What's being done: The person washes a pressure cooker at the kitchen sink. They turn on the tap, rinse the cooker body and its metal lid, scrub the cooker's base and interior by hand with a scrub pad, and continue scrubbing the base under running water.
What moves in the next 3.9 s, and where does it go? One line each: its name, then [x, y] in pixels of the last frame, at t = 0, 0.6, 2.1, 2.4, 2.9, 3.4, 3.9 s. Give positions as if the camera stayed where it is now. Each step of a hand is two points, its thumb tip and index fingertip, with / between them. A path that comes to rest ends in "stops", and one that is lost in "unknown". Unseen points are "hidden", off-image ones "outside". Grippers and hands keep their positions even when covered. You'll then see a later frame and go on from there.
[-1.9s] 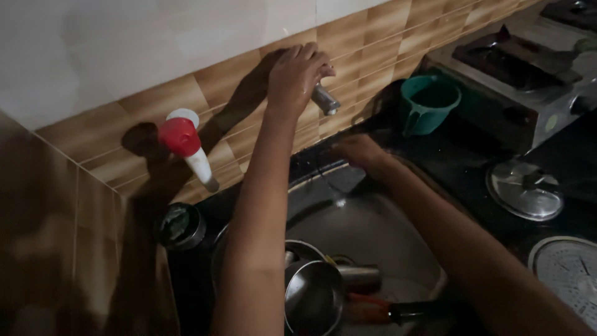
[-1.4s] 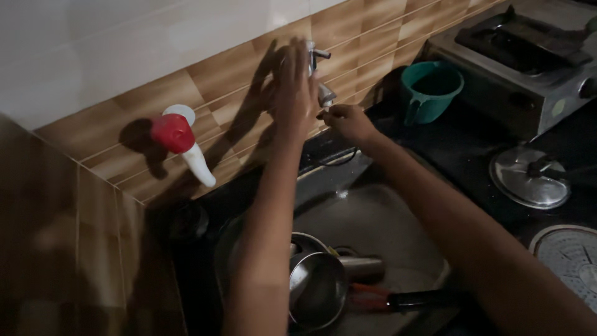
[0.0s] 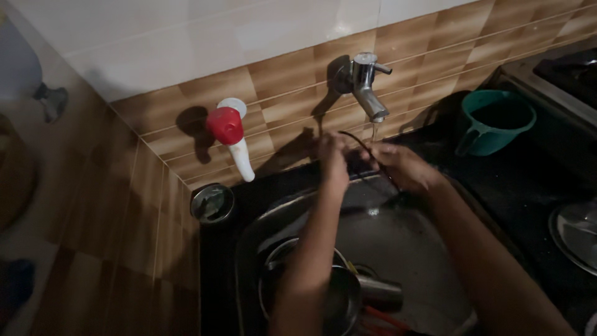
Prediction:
black rubber gasket ring: [367, 168] [363, 181] [403, 194] [418, 164] [528, 160] outside outside
left hand: [333, 132]/[337, 139] [348, 149]/[354, 151] [373, 53]/[373, 62] [390, 162]/[380, 143] [479, 180]/[472, 176] outside outside
right hand: [376, 151]/[364, 150] [368, 146]/[364, 159] [424, 179]/[420, 183] [442, 160]/[439, 157] outside/[582, 136] outside outside

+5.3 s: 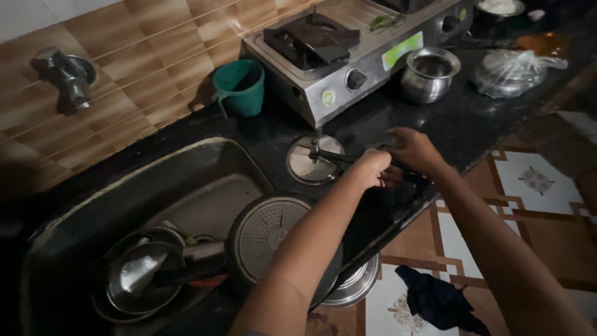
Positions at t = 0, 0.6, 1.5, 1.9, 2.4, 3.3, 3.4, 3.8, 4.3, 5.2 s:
black rubber gasket ring: [399, 168] [382, 171] [319, 156] [311, 158] [322, 162] [345, 87] [344, 86] [329, 74] [317, 57] [324, 15]
steel pressure cooker lid with long handle: [315, 159] [315, 159] [315, 159] [315, 159] [319, 160] [336, 94] [335, 94] [316, 84] [302, 67] [304, 22]
left hand: [389, 162]/[394, 161] [365, 154]/[366, 159] [295, 142]/[291, 140] [286, 149]/[285, 147] [300, 157]/[298, 157] [299, 66]/[310, 67] [297, 64]/[307, 63] [286, 47]/[300, 47] [274, 18]/[288, 38] [328, 66]/[320, 40]
right hand: [389, 150]/[390, 133] [411, 179]/[406, 164] [352, 148]/[348, 137] [330, 151]/[331, 142] [345, 170]/[346, 156] [391, 91]/[381, 87] [393, 83]/[384, 84] [352, 31]/[352, 28] [325, 115]/[333, 111] [349, 67]/[342, 90]

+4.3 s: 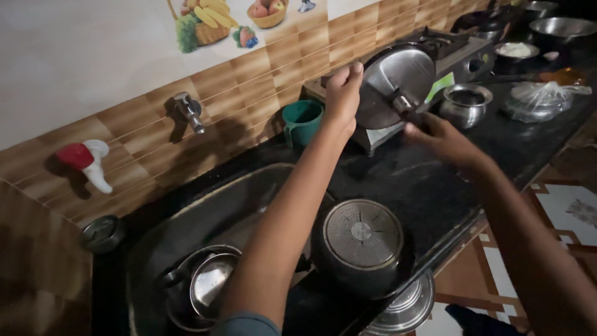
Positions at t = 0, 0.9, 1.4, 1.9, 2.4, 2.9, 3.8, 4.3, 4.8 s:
black rubber gasket ring: [394, 86] [408, 53] [416, 126] hidden hidden hidden [436, 203] hidden hidden
steel pressure cooker lid with long handle: [394, 88] [409, 53] [416, 126] [405, 178] [421, 186] [441, 220] [435, 205] [470, 220] [485, 236]
left hand: [359, 61]/[367, 76] [410, 88]/[401, 71] [376, 125]/[370, 119] [375, 140]/[381, 136] [392, 162]/[399, 154] [409, 193]/[416, 172] [417, 187]/[421, 190] [416, 189]/[403, 165] [444, 218]/[453, 215]
right hand: [404, 127]/[406, 127] [428, 87]/[424, 104] [439, 159]/[440, 168] [446, 191]/[447, 175] [467, 195]/[472, 193] [487, 241]/[488, 227] [483, 247]/[482, 228] [489, 268]/[480, 285] [507, 288]/[489, 295]

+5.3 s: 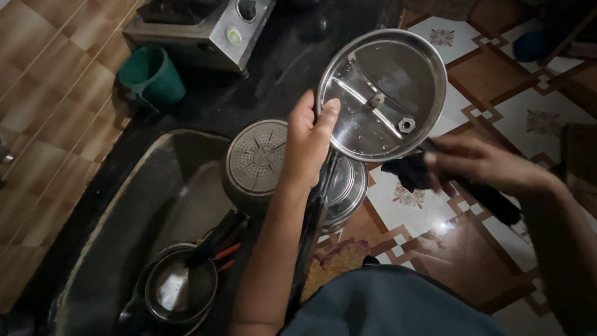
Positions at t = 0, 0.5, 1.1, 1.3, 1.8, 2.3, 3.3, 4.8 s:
black rubber gasket ring: hidden [397, 119] [365, 124] [335, 122] [300, 122] [261, 123] [343, 120] hidden
steel pressure cooker lid with long handle: [381, 95] [397, 118] [365, 124] [335, 122] [299, 122] [257, 124] [345, 119] [289, 77]
left hand: [337, 100]/[345, 98] [304, 99]/[355, 101] [331, 126]/[329, 109] [299, 125]/[300, 108] [259, 129]/[263, 111] [214, 132]/[226, 113] [303, 146]/[300, 117] [263, 73]/[261, 59]
right hand: [426, 160]/[421, 169] [470, 159]/[459, 143] [477, 160]/[485, 124] [500, 163]/[507, 136] [484, 175]/[479, 142] [456, 168]/[449, 132] [438, 166]/[429, 166] [341, 61]/[339, 50]

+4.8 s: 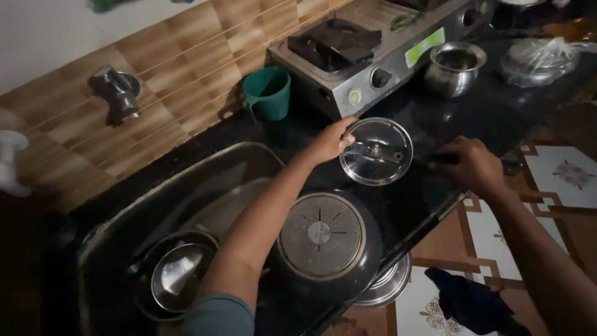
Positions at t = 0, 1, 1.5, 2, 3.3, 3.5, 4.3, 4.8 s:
steel pressure cooker lid with long handle: [376, 151] [373, 151] [351, 150] stops
black pressure cooker body: [326, 245] [326, 245] [327, 234] [269, 172] [183, 186] [190, 186] [186, 179] [185, 170]
chrome tap handle: [107, 77] [107, 77] [107, 77] [107, 77] [107, 77] [107, 77] [113, 77] [128, 76]
left hand: [354, 138]/[359, 126] [338, 160]/[334, 141] [262, 271]/[265, 251] [242, 241]/[228, 242] [205, 254]/[200, 245] [214, 254]/[219, 248] [124, 90]/[125, 73] [140, 75]/[135, 71]
right hand: [434, 167]/[439, 155] [417, 169]/[422, 148] [367, 215]/[355, 216] [331, 169]/[329, 162] [192, 208]/[190, 223] [186, 216]/[188, 225] [212, 203]/[215, 212] [212, 194]/[212, 203]

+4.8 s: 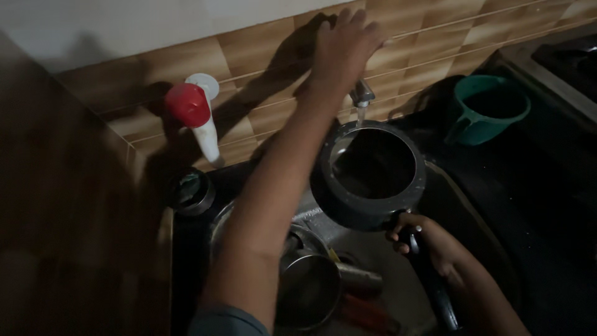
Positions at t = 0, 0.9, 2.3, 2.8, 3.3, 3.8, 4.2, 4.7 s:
black pressure cooker body: [369, 175] [369, 174] [361, 164] [371, 158] [365, 161] [424, 167] [408, 191] [414, 180]
left hand: [382, 42]/[376, 34] [345, 192]/[316, 178] [340, 178]/[306, 165] [346, 174]/[329, 168] [347, 183]/[311, 163] [394, 206]/[344, 171] [342, 201]/[362, 191] [397, 218]/[389, 184]
right hand: [399, 219]/[394, 230] [415, 175]/[409, 167] [358, 123]/[347, 118] [353, 56]/[369, 22] [379, 123]/[451, 71] [454, 282]/[450, 276] [459, 312]/[467, 320] [446, 305]/[445, 289]

